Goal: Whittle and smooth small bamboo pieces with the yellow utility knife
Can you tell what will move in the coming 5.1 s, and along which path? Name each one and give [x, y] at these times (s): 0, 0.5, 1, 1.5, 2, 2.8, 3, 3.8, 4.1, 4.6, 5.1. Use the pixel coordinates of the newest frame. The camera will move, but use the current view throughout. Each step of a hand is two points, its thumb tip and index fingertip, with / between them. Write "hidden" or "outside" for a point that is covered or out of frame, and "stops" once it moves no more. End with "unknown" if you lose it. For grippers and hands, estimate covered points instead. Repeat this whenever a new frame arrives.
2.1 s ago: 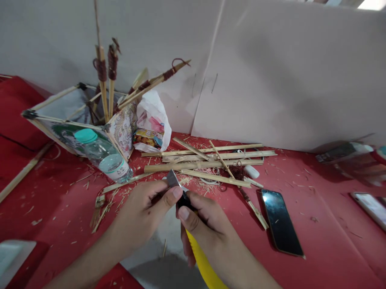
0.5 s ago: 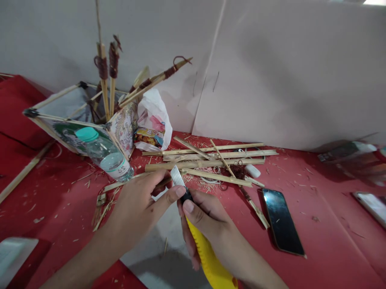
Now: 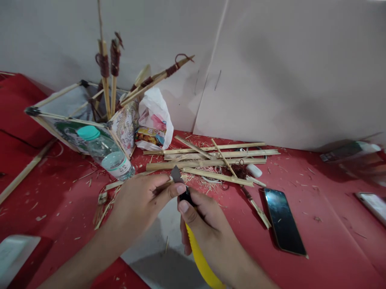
yellow utility knife: [194, 238] [201, 235] [194, 236] [195, 234] [197, 235] [203, 235] [204, 235] [201, 238] [204, 236] [202, 236] [205, 238]
left hand: [176, 185]/[157, 199] [179, 185]/[170, 197] [179, 184]/[162, 198] [178, 183]/[171, 193] [178, 186]/[169, 194] [173, 188]/[169, 188] [175, 190]/[171, 193] [183, 196]/[176, 197] [182, 195]/[175, 196] [176, 193]/[170, 197] [184, 197]/[177, 202]
right hand: [180, 199]/[175, 213] [183, 200]/[182, 217] [179, 198]/[179, 215] [181, 199]/[179, 216] [181, 200]/[180, 216] [184, 201]/[184, 218] [185, 201]/[184, 219] [184, 201]/[181, 217] [186, 201]/[184, 219] [185, 201]/[178, 216] [187, 203]/[185, 220]

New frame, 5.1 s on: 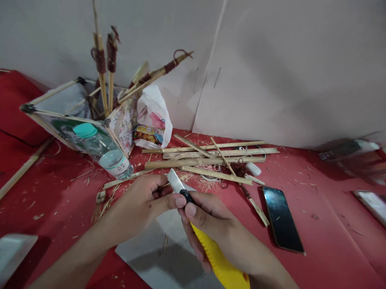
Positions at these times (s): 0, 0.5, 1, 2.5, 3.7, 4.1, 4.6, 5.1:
yellow utility knife: [203, 236] [199, 239] [202, 236] [190, 228] [199, 230] [201, 229] [190, 228] [216, 208]
small pointed bamboo piece: [162, 189] [162, 187] [162, 190] [161, 181] [159, 180] [160, 181] [159, 181] [164, 174]
left hand: [182, 196]/[175, 200] [172, 195]/[150, 203] [178, 196]/[171, 203] [172, 187]/[155, 198] [167, 189]/[160, 186] [171, 188]/[165, 187] [167, 186]/[148, 192] [173, 171]/[163, 188]
right hand: [185, 201]/[183, 218] [180, 206]/[175, 220] [186, 201]/[185, 221] [176, 202]/[174, 210] [180, 195]/[177, 210] [184, 196]/[180, 210] [177, 195]/[172, 207] [193, 188]/[201, 189]

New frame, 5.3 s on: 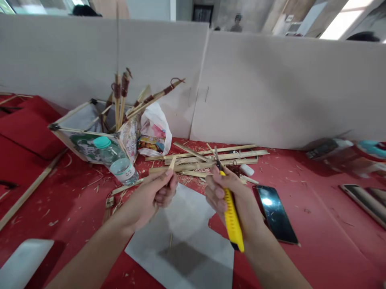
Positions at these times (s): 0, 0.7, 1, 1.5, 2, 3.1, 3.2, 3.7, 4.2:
yellow utility knife: [229, 199] [209, 279] [207, 263] [198, 256] [208, 209] [199, 217] [195, 228] [188, 230] [199, 219]
small pointed bamboo piece: [168, 175] [171, 276] outside outside [164, 259] [145, 250] [145, 251] [146, 255] [148, 261]
left hand: [174, 172]/[171, 189] [180, 279]/outside outside [159, 276]/[164, 268] [164, 249]/[166, 264] [149, 251]/[152, 248] [150, 247]/[150, 242] [154, 247]/[157, 244] [160, 254]/[157, 269]
right hand: [214, 173]/[216, 176] [188, 239]/[191, 238] [190, 249]/[195, 256] [188, 250]/[191, 248] [187, 218]/[192, 204] [188, 221]/[192, 210] [189, 230]/[190, 223] [181, 233]/[182, 228] [191, 223]/[196, 212]

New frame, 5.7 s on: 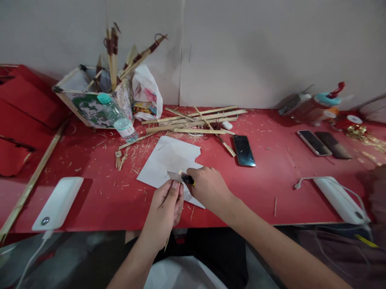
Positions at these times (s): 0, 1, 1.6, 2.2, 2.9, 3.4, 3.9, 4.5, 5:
yellow utility knife: [195, 182] [195, 154] [187, 181] [190, 157] [188, 180] [188, 184] [177, 173] [214, 162] [223, 162]
small pointed bamboo piece: [174, 202] [194, 225] [167, 197] [186, 223] [164, 192] [167, 191] [158, 202] [156, 215] [168, 214]
left hand: [182, 179]/[180, 195] [189, 196]/[184, 210] [174, 182]/[174, 196] [183, 192]/[183, 205] [168, 187]/[170, 182] [166, 192]/[170, 186] [171, 185]/[169, 193] [154, 188]/[161, 192] [169, 186]/[169, 183]
right hand: [187, 176]/[190, 181] [191, 156]/[189, 158] [182, 171]/[185, 177] [187, 159]/[185, 160] [181, 174]/[184, 178] [182, 175]/[185, 181] [177, 168]/[176, 169] [205, 160]/[208, 153] [217, 160]/[219, 154]

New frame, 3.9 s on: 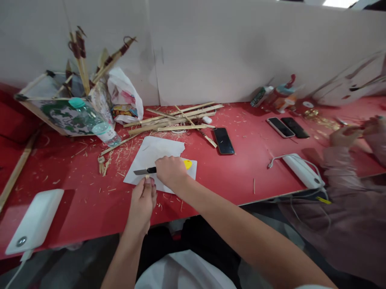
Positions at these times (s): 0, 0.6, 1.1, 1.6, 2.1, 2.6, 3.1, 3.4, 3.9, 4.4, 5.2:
yellow utility knife: [163, 168] [198, 153] [207, 152] [204, 147] [204, 147] [204, 147] [203, 147] [204, 146] [180, 147] [176, 162] [167, 157]
small pointed bamboo piece: [147, 197] [145, 207] [155, 204] [167, 186] [174, 172] [176, 174] [169, 163] [169, 146] [162, 155] [159, 160] [148, 163]
left hand: [158, 178]/[157, 187] [140, 182]/[148, 185] [154, 178]/[154, 176] [157, 167]/[155, 169] [168, 163]/[168, 163] [180, 177]/[181, 177] [172, 165]/[172, 169] [171, 146]/[172, 153] [165, 157]/[169, 156] [161, 164]/[165, 176] [156, 163]/[156, 172]
right hand: [164, 163]/[163, 165] [190, 153]/[193, 146] [202, 152]/[203, 147] [191, 166]/[187, 161] [185, 180]/[182, 179] [182, 184]/[182, 182] [205, 151]/[205, 147] [204, 148]/[203, 146] [178, 152]/[183, 157] [175, 167]/[181, 169] [161, 159]/[165, 156]

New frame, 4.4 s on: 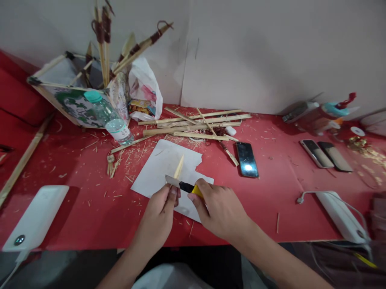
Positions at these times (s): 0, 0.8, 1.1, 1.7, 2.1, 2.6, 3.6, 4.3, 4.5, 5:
yellow utility knife: [197, 192] [181, 174] [192, 167] [181, 179] [191, 162] [186, 197] [185, 195] [180, 169] [187, 182] [187, 188]
small pointed bamboo piece: [174, 181] [159, 177] [158, 181] [158, 185] [152, 190] [162, 196] [163, 202] [160, 205] [154, 205] [161, 218]
left hand: [177, 187]/[178, 201] [168, 178]/[166, 188] [162, 187]/[165, 192] [155, 191]/[158, 190] [160, 190]/[160, 196] [168, 199]/[161, 213] [170, 206]/[164, 222] [170, 211]/[165, 226] [162, 207]/[155, 223] [165, 222]/[161, 239]
right hand: [192, 193]/[197, 193] [174, 173]/[178, 168] [187, 161]/[193, 159] [174, 180]/[180, 176] [187, 161]/[191, 161] [178, 197]/[183, 191] [176, 195]/[181, 189] [175, 167]/[181, 167] [179, 179]/[183, 185] [179, 190]/[184, 183]

